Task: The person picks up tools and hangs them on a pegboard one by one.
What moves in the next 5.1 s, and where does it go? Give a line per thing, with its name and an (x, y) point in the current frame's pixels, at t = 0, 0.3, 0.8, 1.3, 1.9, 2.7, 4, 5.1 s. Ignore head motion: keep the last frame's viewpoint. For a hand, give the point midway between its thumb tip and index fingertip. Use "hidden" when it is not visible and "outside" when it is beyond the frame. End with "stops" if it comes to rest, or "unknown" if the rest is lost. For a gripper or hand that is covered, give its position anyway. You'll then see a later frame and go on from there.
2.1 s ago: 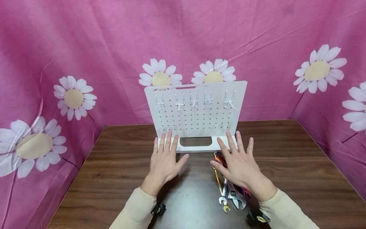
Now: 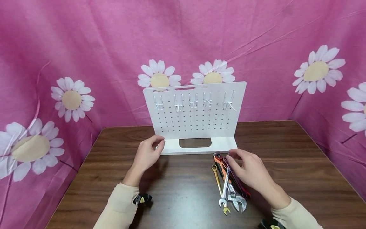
small purple combination wrench: (235, 177) (235, 177) (235, 177) (235, 177) (234, 176) (236, 171) (210, 155) (185, 143)
left hand: (166, 141) (161, 137) (152, 130) (153, 126) (158, 124) stops
right hand: (233, 156) (235, 160) (237, 170) (238, 176) (236, 177) (237, 172) (210, 154) (186, 145)

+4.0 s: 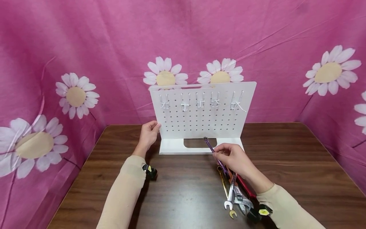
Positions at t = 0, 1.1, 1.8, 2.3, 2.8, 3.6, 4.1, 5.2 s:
small purple combination wrench: (217, 156) (191, 144) (176, 133) (169, 127) (167, 125) (168, 122) (170, 119) (166, 115)
right hand: (217, 155) (192, 145) (177, 133) (170, 127) (168, 124) (169, 121) (171, 118) (190, 128)

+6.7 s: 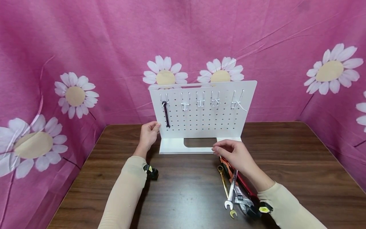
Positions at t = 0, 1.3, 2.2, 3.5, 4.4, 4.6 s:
silver combination wrench: (233, 184) (233, 184) (233, 184) (232, 173) (219, 161) (216, 159)
right hand: (218, 149) (242, 168) (238, 173) (236, 159) (221, 147) (219, 145)

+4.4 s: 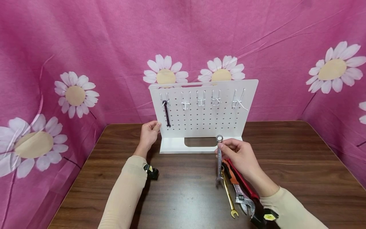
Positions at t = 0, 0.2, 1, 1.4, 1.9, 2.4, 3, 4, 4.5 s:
silver combination wrench: (220, 162) (217, 159) (203, 147) (198, 142) (192, 134) (188, 132) (187, 126) (187, 117) (187, 117)
right hand: (222, 147) (219, 145) (204, 133) (198, 128) (192, 119) (189, 117) (189, 114) (194, 117) (197, 119)

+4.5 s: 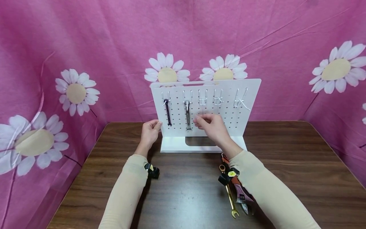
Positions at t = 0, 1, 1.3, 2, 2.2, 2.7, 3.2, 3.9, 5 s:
right hand: (199, 118) (214, 130) (219, 134) (228, 144) (229, 147) (233, 152) (237, 160) (243, 172) (243, 175)

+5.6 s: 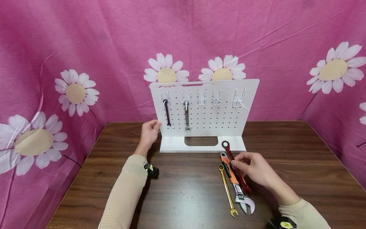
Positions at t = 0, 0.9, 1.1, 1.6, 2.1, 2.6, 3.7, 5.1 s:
red combination wrench: (236, 167) (226, 156) (224, 153) (220, 147) (213, 139) (208, 130) (205, 125) (201, 115)
right hand: (237, 166) (227, 152) (226, 150) (221, 145) (215, 137) (210, 129) (207, 121) (222, 123)

